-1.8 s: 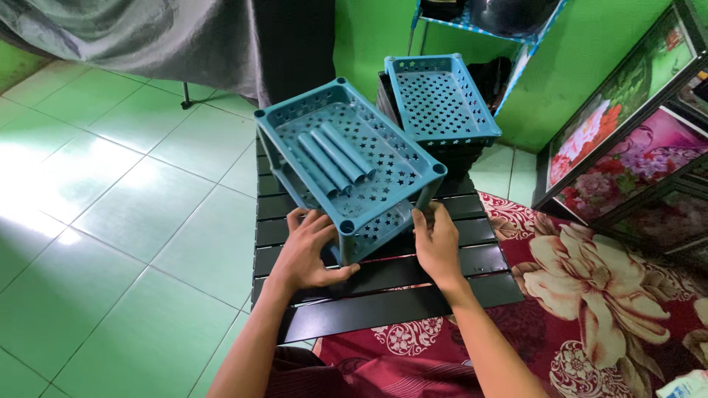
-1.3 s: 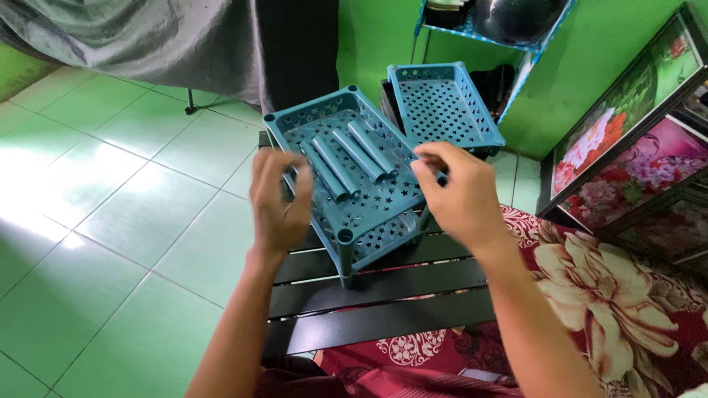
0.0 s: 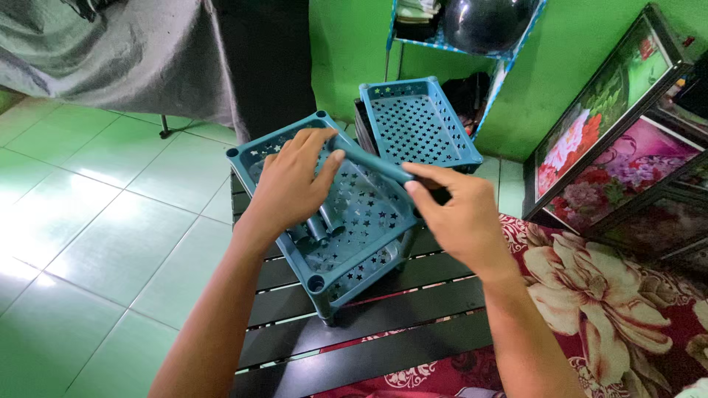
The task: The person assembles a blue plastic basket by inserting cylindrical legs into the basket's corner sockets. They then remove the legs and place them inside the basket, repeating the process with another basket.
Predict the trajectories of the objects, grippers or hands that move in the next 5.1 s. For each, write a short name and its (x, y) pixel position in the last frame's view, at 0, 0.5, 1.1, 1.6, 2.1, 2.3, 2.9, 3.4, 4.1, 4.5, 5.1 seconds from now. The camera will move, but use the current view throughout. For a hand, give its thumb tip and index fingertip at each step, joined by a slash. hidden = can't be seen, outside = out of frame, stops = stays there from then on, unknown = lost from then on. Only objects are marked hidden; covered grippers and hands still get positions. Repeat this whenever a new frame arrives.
blue plastic tube leg: (374, 163) (429, 153) (413, 142) stops
blue plastic tube leg: (329, 212) (329, 212) (329, 212) (329, 212) (329, 212) (328, 214) (329, 184) (338, 183) (315, 177) (360, 159) (431, 147)
left hand: (338, 159)/(331, 136) (370, 151)/(367, 130) (349, 143)/(354, 117) (319, 172)/(322, 146) (317, 196)/(312, 177) (320, 200)/(314, 180) (300, 166)/(297, 136) (318, 178)/(318, 146) (284, 151)/(286, 136) (335, 128)/(330, 112) (391, 147)/(391, 136)
right hand: (410, 187)/(410, 166) (449, 179)/(455, 163) (432, 155)/(440, 140) (405, 184)/(412, 170) (331, 236)/(342, 209) (331, 236)/(347, 209) (361, 205)/(359, 187) (365, 202)/(358, 185) (362, 203)/(350, 196) (387, 198)/(376, 192) (442, 178)/(440, 177)

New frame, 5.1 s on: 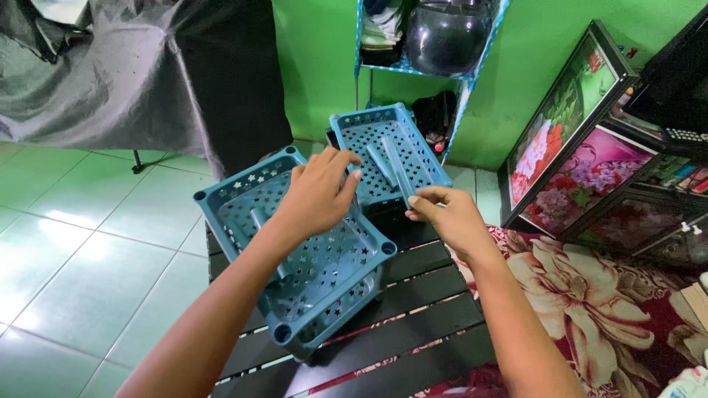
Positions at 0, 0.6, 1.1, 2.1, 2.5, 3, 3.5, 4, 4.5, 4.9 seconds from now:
blue plastic tube leg: (269, 241) (269, 241) (269, 241) (269, 234) (277, 231) (265, 220) (270, 224) (274, 227) (292, 218) (360, 177)
left hand: (357, 177)/(358, 165) (353, 163)/(349, 159) (287, 189)/(287, 177) (273, 216)/(257, 189) (275, 235)/(261, 202) (256, 217)/(237, 182) (252, 202)/(255, 187) (257, 201)/(258, 186) (265, 197)/(254, 175) (336, 171)/(327, 141)
right hand: (413, 200)/(412, 198) (406, 170)/(418, 171) (393, 202)/(398, 193) (290, 276)/(297, 245) (300, 253)/(305, 227) (310, 244)/(313, 223) (304, 271)/(299, 236) (307, 262)/(301, 240) (340, 248)/(325, 229) (388, 224)/(389, 210)

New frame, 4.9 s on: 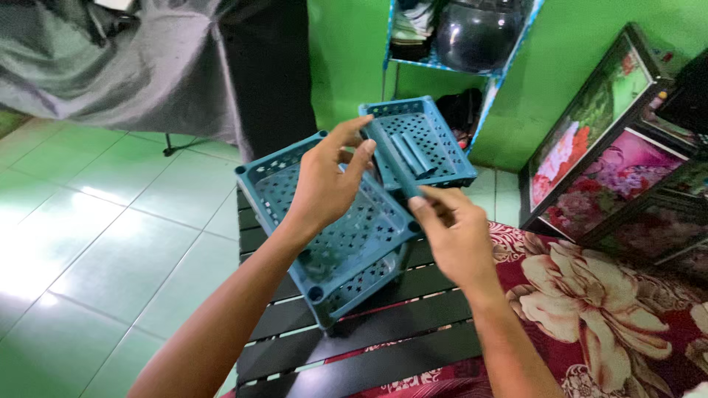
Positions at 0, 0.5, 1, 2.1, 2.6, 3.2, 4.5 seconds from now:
blue plastic tube leg: (393, 158) (441, 150) (436, 152) (426, 161) stops
blue plastic tube leg: (297, 237) (297, 237) (297, 237) (297, 237) (297, 237) (312, 233) (374, 192)
left hand: (372, 151)/(363, 123) (382, 174)/(382, 170) (382, 175)/(379, 168) (299, 228)/(314, 201) (325, 234)/(294, 195) (324, 200)/(314, 181) (334, 189)/(330, 179)
right hand: (415, 203)/(416, 192) (451, 173)/(460, 168) (445, 158)/(447, 153) (348, 232)/(345, 222) (339, 247)/(342, 233) (337, 243)/(343, 233) (413, 202)/(411, 190)

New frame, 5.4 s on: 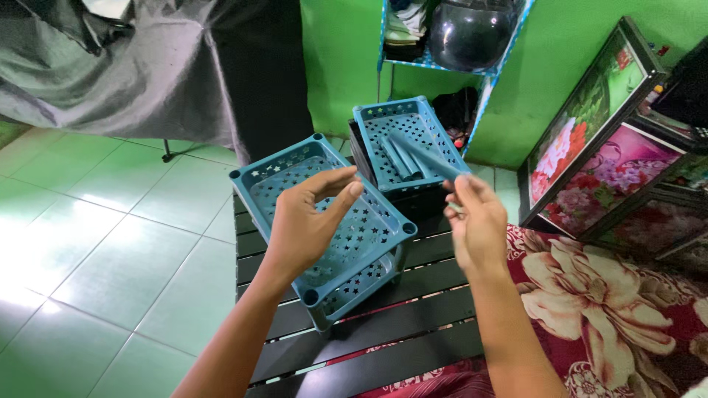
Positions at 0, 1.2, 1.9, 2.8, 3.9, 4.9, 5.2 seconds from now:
blue two-tier plastic basket rack: (323, 227) (322, 229) (300, 245) (286, 237) (290, 226) stops
left hand: (358, 188)/(353, 169) (252, 294)/(262, 275) (376, 334)/(344, 292) (362, 322)/(328, 281) (367, 308)/(332, 290) (312, 275)/(290, 260) (320, 278)/(289, 258)
right hand: (461, 184)/(455, 181) (396, 255)/(395, 242) (356, 259)/(354, 256) (335, 256)/(338, 260) (330, 233)/(341, 257) (314, 240)/(319, 248) (309, 239)/(325, 257)

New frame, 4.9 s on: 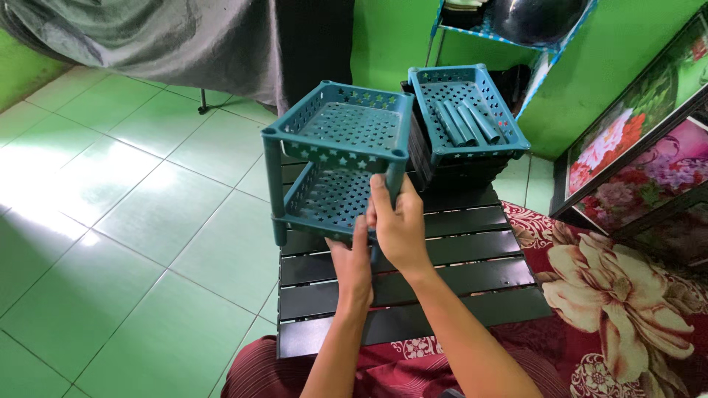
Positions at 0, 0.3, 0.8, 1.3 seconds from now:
right hand: (373, 181)/(374, 191) (363, 181)/(377, 200) (363, 203)/(384, 204) (367, 196)/(382, 212)

